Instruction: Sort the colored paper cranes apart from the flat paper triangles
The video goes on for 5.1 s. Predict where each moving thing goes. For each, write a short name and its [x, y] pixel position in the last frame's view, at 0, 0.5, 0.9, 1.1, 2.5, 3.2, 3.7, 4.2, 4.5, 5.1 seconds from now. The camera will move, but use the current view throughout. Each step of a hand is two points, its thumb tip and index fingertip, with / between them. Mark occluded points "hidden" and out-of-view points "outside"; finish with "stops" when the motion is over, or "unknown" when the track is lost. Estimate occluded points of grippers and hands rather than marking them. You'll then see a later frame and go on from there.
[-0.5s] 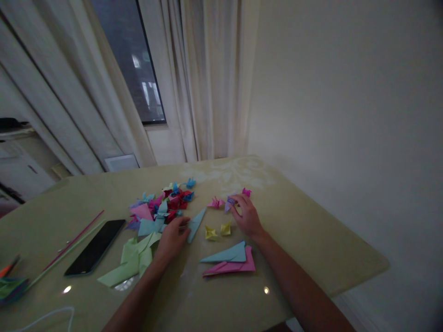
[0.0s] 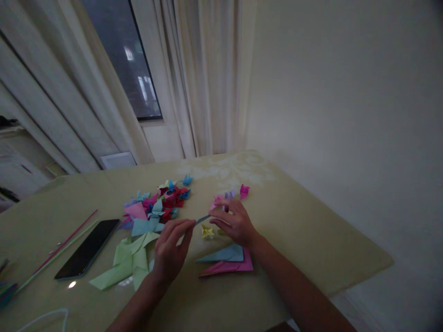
light blue paper triangle: [201, 220] [201, 227] [230, 248] [230, 249] [232, 249] [228, 249] [228, 249] [228, 249] [228, 249] hidden
light blue paper triangle: [144, 228] [144, 228] [144, 228] [144, 228] [144, 228] [135, 225] [203, 216] [213, 217] [225, 228] [225, 247]
light blue paper crane: [157, 209] [157, 209] [157, 209] [157, 209] [157, 209] [157, 209] [157, 209] [157, 209] [157, 209] [181, 218]
left hand: [191, 226]/[194, 223] [204, 232]/[204, 217] [208, 248]/[221, 238] [211, 251]/[222, 237] [229, 274]/[223, 251] [163, 225]/[169, 222] [183, 235]/[187, 237] [199, 232]/[201, 221] [208, 240]/[217, 231] [175, 217]/[177, 208]
right hand: [212, 222]/[209, 211] [209, 225]/[208, 225] [224, 205]/[220, 212] [227, 201]/[225, 209] [222, 207]/[222, 215] [226, 202]/[225, 211] [227, 202]/[226, 211] [217, 219]/[217, 221] [223, 218]/[216, 221] [231, 212]/[223, 214]

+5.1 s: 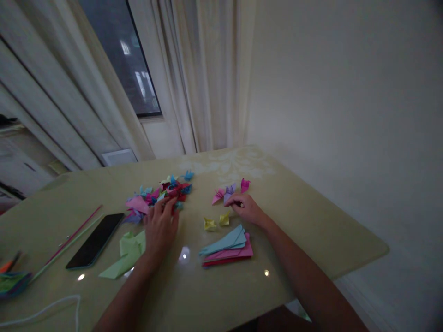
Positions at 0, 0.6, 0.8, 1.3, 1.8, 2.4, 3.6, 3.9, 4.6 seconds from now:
light blue paper crane: [184, 211] [212, 219] [207, 214] [262, 180] [260, 186] stops
dark red paper boat: hidden hidden hidden [168, 208] [178, 214] [219, 208] [237, 216] [237, 216] [233, 214]
dark red paper boat: hidden hidden hidden hidden hidden hidden [239, 196] [235, 210] [235, 207]
teal paper boat: hidden hidden hidden [179, 205] hidden hidden [182, 203] [183, 205] [200, 221]
left hand: [178, 211]/[179, 201] [201, 225]/[207, 219] [204, 227]/[210, 221] [161, 212]/[162, 205] [162, 204]/[163, 203] [189, 215]/[191, 207] [182, 213]/[186, 206] [183, 213]/[187, 207] [195, 217]/[201, 209]
right hand: [232, 205]/[224, 207] [212, 225]/[209, 210] [210, 224]/[208, 221] [264, 181]/[266, 181] [265, 184]/[261, 177] [226, 208]/[225, 207] [244, 196]/[242, 198] [240, 208]/[237, 210] [234, 219]/[231, 207]

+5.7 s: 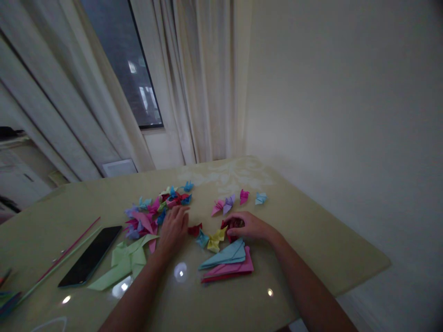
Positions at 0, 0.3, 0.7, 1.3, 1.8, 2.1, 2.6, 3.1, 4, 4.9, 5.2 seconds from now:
red paper boat: hidden [185, 214] [201, 225] [208, 224] stops
blue paper boat: [187, 200] [187, 200] [187, 200] [192, 202] [224, 209] [231, 211] [239, 231] stops
red paper crane: [180, 198] [180, 198] [180, 198] [180, 198] [180, 198] [180, 198] [189, 198] [207, 195] [231, 199] [260, 195] [263, 202]
blue paper crane: hidden hidden hidden hidden [174, 190] [174, 190] [174, 190] [174, 190] [174, 190] [193, 199] [204, 191]
left hand: [188, 215]/[191, 213] [185, 214]/[187, 215] [197, 222]/[204, 219] [194, 207]/[196, 201] [218, 212]/[217, 209] [202, 203]/[202, 201] [187, 200]/[188, 200] [207, 201]/[206, 198] [224, 208]/[228, 200] [197, 202]/[196, 199] [203, 196]/[199, 181]
right hand: [227, 235]/[223, 226] [227, 233]/[223, 224] [227, 237]/[221, 226] [225, 226]/[224, 215] [226, 215]/[226, 201] [237, 210]/[236, 211] [238, 212]/[239, 213] [227, 213]/[227, 196] [235, 201]/[231, 202] [261, 199]/[260, 197] [271, 203]/[273, 198]

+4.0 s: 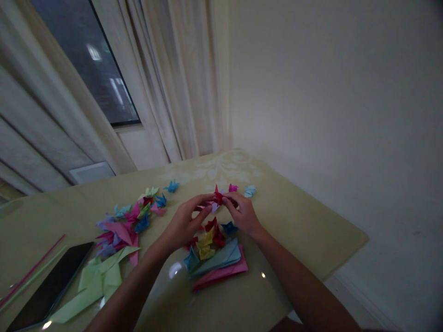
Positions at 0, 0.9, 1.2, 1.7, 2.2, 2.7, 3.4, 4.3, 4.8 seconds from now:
red paper crane: [218, 196] [248, 187] [252, 194] [252, 194] [252, 194] [238, 196] [233, 195] stops
blue paper crane: [161, 200] [177, 200] [187, 191] [216, 203] [268, 185] [242, 191] stops
pink folded paper figure: [157, 210] [157, 210] [157, 210] [157, 210] hidden hidden [212, 209] [233, 215] [234, 216]
green folded paper figure: [144, 211] [144, 211] [144, 211] [144, 211] [144, 211] [144, 211] [144, 211] [179, 214] [209, 217]
left hand: [211, 207]/[215, 197] [182, 202]/[181, 199] [187, 196]/[182, 180] [212, 211]/[218, 197] unknown
right hand: [223, 197]/[219, 198] [249, 191]/[248, 190] [260, 195]/[261, 190] [217, 207]/[218, 206] [266, 184]/[269, 188] [243, 194]/[244, 186] [215, 212]/[214, 213] [231, 208]/[234, 213] [212, 217]/[214, 212]

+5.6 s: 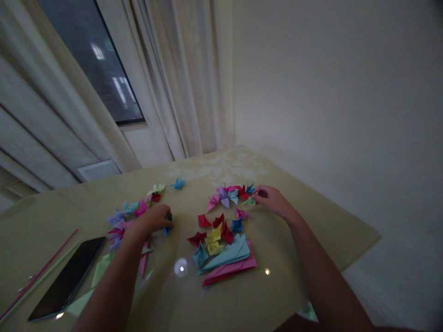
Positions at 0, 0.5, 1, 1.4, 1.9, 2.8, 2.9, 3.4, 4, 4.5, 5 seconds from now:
dark red paper boat: [197, 239] [197, 239] [197, 239] [197, 239] [197, 239] [197, 239] [197, 239] [195, 231] [192, 223] stops
green folded paper figure: [250, 200] [261, 213] stops
blue folded paper figure: [168, 222] [192, 205] [219, 221] [218, 220] [223, 207] [232, 216] stops
magenta paper crane: [141, 208] [141, 208] [141, 208] [141, 208] [145, 212] [225, 217] [241, 194] [258, 188] [252, 191] [228, 194] [201, 197]
yellow paper boat: [214, 246] [214, 246] [214, 246] [214, 246] [214, 246] [214, 246] [214, 246] [215, 233] stops
yellow paper boat: [215, 233] [215, 233] [215, 233] [215, 233] [215, 233] [215, 233] [215, 233] [216, 221] stops
left hand: [171, 223]/[171, 220] [198, 204]/[200, 206] [217, 214]/[221, 215] [218, 212]/[220, 202] [142, 211]/[145, 213] [218, 209]/[221, 204] [215, 213]/[216, 204] [210, 231]/[211, 210] [232, 225]/[233, 211] [228, 197]/[224, 195] [206, 196]/[199, 192]
right hand: [253, 196]/[253, 199] [247, 195]/[248, 198] [222, 216]/[221, 210] [223, 215]/[222, 213] [232, 203]/[230, 204] [232, 212]/[229, 212] [246, 195]/[244, 197] [258, 191]/[257, 191] [255, 195]/[253, 194] [238, 204]/[233, 201] [244, 198]/[241, 199]

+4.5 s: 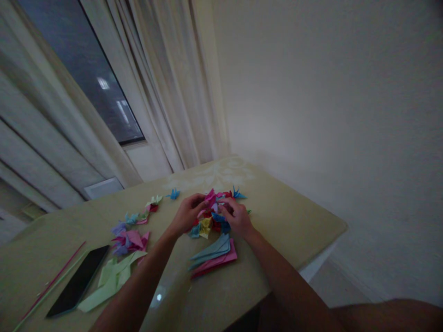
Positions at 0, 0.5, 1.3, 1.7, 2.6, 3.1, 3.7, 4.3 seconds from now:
magenta paper crane: [211, 198] [192, 204] stops
pale green paper pinwheel: [115, 277] [115, 277] [115, 277] [104, 286] [197, 230] [230, 168] [213, 188] [213, 188]
pink paper triangle: [136, 239] [136, 239] [136, 239] [136, 239] [136, 239] [138, 227] [146, 221] [172, 210]
pink paper triangle: [140, 254] [140, 254] [140, 254] [140, 254] [140, 254] [152, 234] [159, 219] [147, 241]
left hand: [210, 201]/[209, 200] [195, 202]/[190, 199] [177, 245]/[176, 236] [140, 250]/[142, 249] [181, 224]/[183, 220] [155, 231]/[154, 226] [164, 221]/[159, 215] [180, 231]/[182, 223]
right hand: [220, 206]/[217, 205] [225, 201]/[224, 203] [222, 206]/[223, 208] [221, 208]/[221, 210] [201, 230]/[201, 217] [232, 175]/[232, 175] [198, 202]/[196, 202] [205, 209]/[204, 210]

